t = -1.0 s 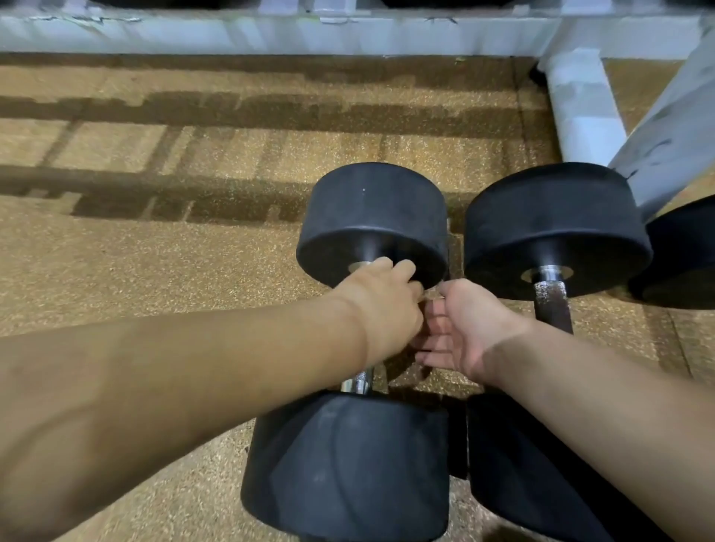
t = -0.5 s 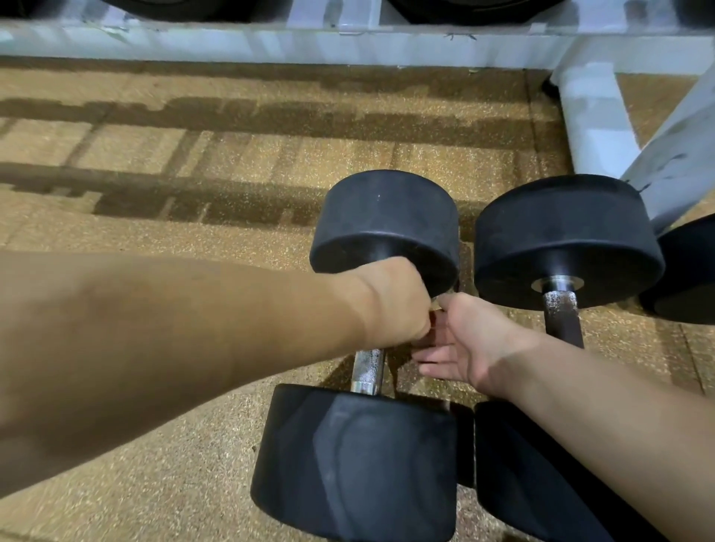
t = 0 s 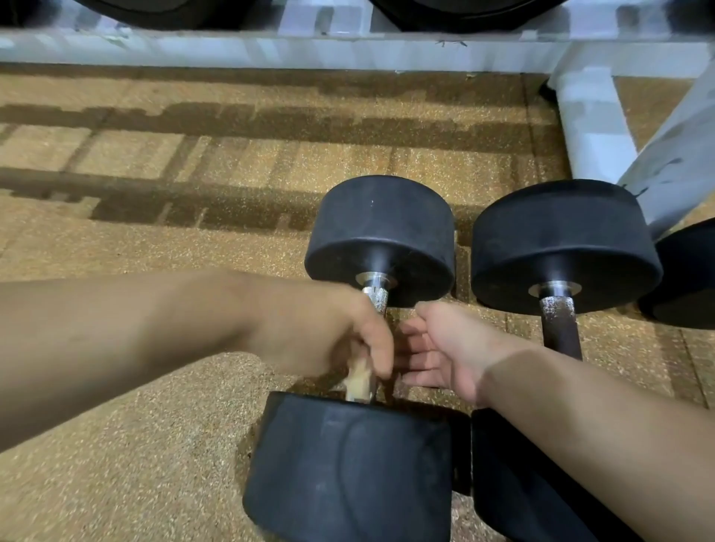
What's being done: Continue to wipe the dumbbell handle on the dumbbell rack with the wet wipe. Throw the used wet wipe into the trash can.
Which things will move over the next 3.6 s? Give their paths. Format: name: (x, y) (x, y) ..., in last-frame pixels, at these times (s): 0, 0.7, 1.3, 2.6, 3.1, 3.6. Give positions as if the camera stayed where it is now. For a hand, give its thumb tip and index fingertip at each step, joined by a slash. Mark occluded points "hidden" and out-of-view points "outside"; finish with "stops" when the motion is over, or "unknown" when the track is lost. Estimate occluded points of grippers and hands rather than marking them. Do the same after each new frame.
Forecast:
stained white wet wipe: (359, 374) (374, 388) (360, 287) hidden hidden hidden
left hand: (366, 410)/(374, 382) (358, 367)/(370, 364) (350, 305)/(357, 304) unknown
right hand: (417, 319)/(396, 335) (403, 318)/(382, 339) (403, 311)/(383, 336) unknown

